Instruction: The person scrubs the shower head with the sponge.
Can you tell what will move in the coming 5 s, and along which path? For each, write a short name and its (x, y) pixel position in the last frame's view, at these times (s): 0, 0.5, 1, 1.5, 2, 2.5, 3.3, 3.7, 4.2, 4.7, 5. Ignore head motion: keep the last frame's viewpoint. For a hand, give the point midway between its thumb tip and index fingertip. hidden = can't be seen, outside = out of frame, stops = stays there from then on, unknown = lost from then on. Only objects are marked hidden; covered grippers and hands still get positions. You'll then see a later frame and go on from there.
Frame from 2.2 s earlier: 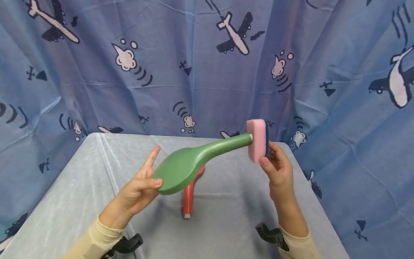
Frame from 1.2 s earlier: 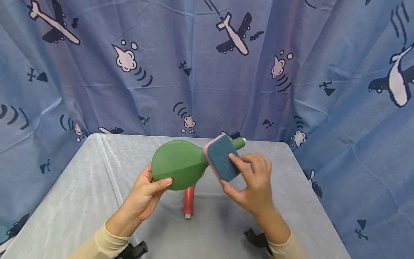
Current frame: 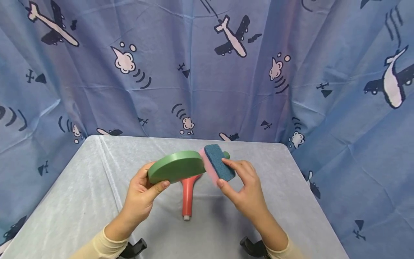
green shower head: (186, 165) hidden (131, 141) (135, 141) hidden (164, 165) (163, 173) (156, 173) (138, 162) (141, 169) (142, 172)
pink and blue sponge: (217, 164) (233, 152) (230, 152) (224, 160) (201, 174) (196, 177) (206, 165) (204, 165) (211, 160) (212, 159) (213, 157)
left hand: (175, 172) (158, 160) (141, 144) (141, 144) (152, 150) (177, 167) (177, 167) (172, 164) (157, 152) (153, 157) (153, 162)
right hand: (229, 169) (244, 156) (244, 156) (237, 164) (213, 184) (210, 184) (216, 176) (216, 175) (222, 168) stops

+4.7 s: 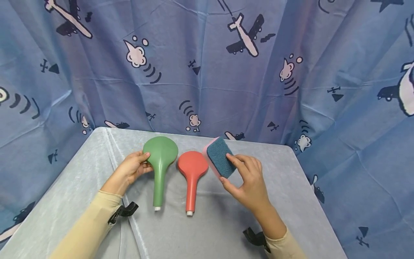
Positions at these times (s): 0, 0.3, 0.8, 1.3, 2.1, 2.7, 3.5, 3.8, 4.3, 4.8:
red shower head: (193, 173) (193, 173) (193, 173) (193, 173) (193, 173) (192, 170) (217, 147) (225, 143) (223, 141) hidden
pink and blue sponge: (221, 158) (222, 156) (222, 156) (222, 157) (225, 154) (225, 154) (232, 151) (223, 156) (236, 151) (238, 150)
left hand: (160, 152) (160, 157) (159, 159) (154, 160) (192, 181) (199, 189) (191, 175) (186, 168) (183, 167) (186, 171)
right hand: (231, 166) (232, 165) (232, 165) (233, 165) (235, 163) (235, 163) (242, 160) (234, 167) (243, 162) (245, 162)

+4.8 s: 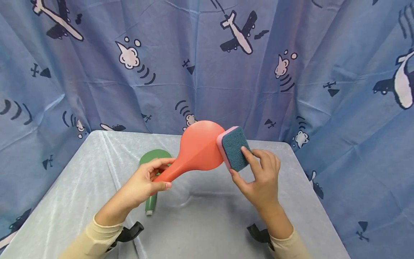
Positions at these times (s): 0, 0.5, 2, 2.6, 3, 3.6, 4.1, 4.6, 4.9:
red shower head: (193, 154) (197, 156) (190, 175) (193, 148) (191, 152) (188, 163) (196, 165) (200, 157) (199, 162)
pink and blue sponge: (234, 149) (232, 150) (211, 165) (212, 164) (217, 162) (210, 166) (222, 163) (204, 179) (237, 154)
left hand: (182, 172) (184, 176) (188, 183) (182, 170) (182, 173) (187, 180) (188, 183) (185, 177) (185, 178)
right hand: (240, 161) (238, 163) (225, 173) (225, 174) (227, 174) (222, 177) (232, 175) (222, 187) (247, 166)

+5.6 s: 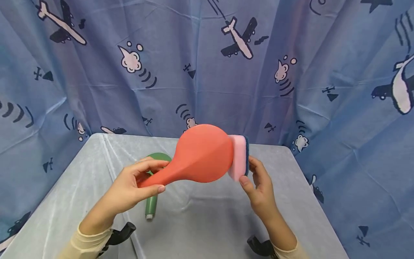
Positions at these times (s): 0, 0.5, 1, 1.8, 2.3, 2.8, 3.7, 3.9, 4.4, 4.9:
red shower head: (191, 160) (193, 171) (194, 176) (186, 176) (201, 164) (199, 154) (193, 182) (203, 177) (206, 152) (205, 156)
pink and blue sponge: (239, 157) (234, 159) (217, 170) (208, 173) (243, 149) (246, 155) (217, 173) (235, 161) (212, 174) (209, 176)
left hand: (174, 176) (175, 179) (184, 182) (185, 184) (187, 182) (185, 175) (199, 185) (202, 188) stops
right hand: (248, 165) (246, 165) (223, 182) (218, 182) (251, 157) (251, 165) (231, 184) (244, 173) (226, 182) (224, 183)

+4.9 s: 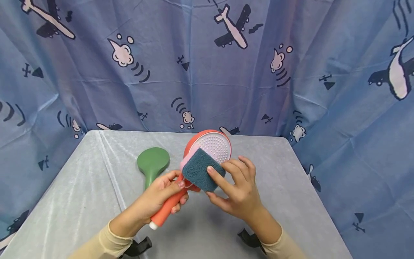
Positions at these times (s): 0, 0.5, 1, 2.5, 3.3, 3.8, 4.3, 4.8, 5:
red shower head: (199, 150) (196, 167) (197, 164) (190, 155) (184, 149) (183, 158) (179, 167) (175, 174) (174, 171)
pink and blue sponge: (202, 169) (216, 158) (231, 148) (212, 170) (208, 169) (205, 167) (201, 171) (197, 175) (197, 174)
left hand: (197, 181) (196, 180) (195, 180) (187, 172) (185, 169) (188, 168) (178, 164) (178, 171) (178, 170)
right hand: (218, 176) (227, 169) (239, 160) (229, 178) (225, 177) (218, 177) (216, 180) (210, 183) (209, 181)

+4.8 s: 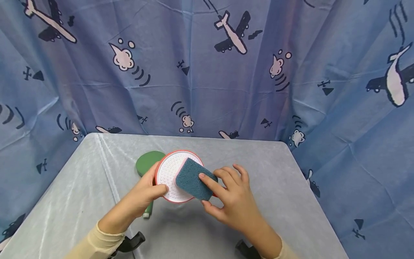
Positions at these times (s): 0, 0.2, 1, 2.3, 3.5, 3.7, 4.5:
red shower head: (174, 178) (173, 175) (183, 163) (186, 172) (181, 176) (179, 174) (194, 180)
pink and blue sponge: (196, 179) (196, 178) (207, 167) (213, 164) (252, 147) (253, 147) (261, 147)
left hand: (177, 175) (177, 174) (174, 165) (182, 175) (156, 207) (154, 189) (181, 194)
right hand: (210, 187) (209, 186) (219, 174) (226, 172) (263, 153) (264, 153) (271, 154)

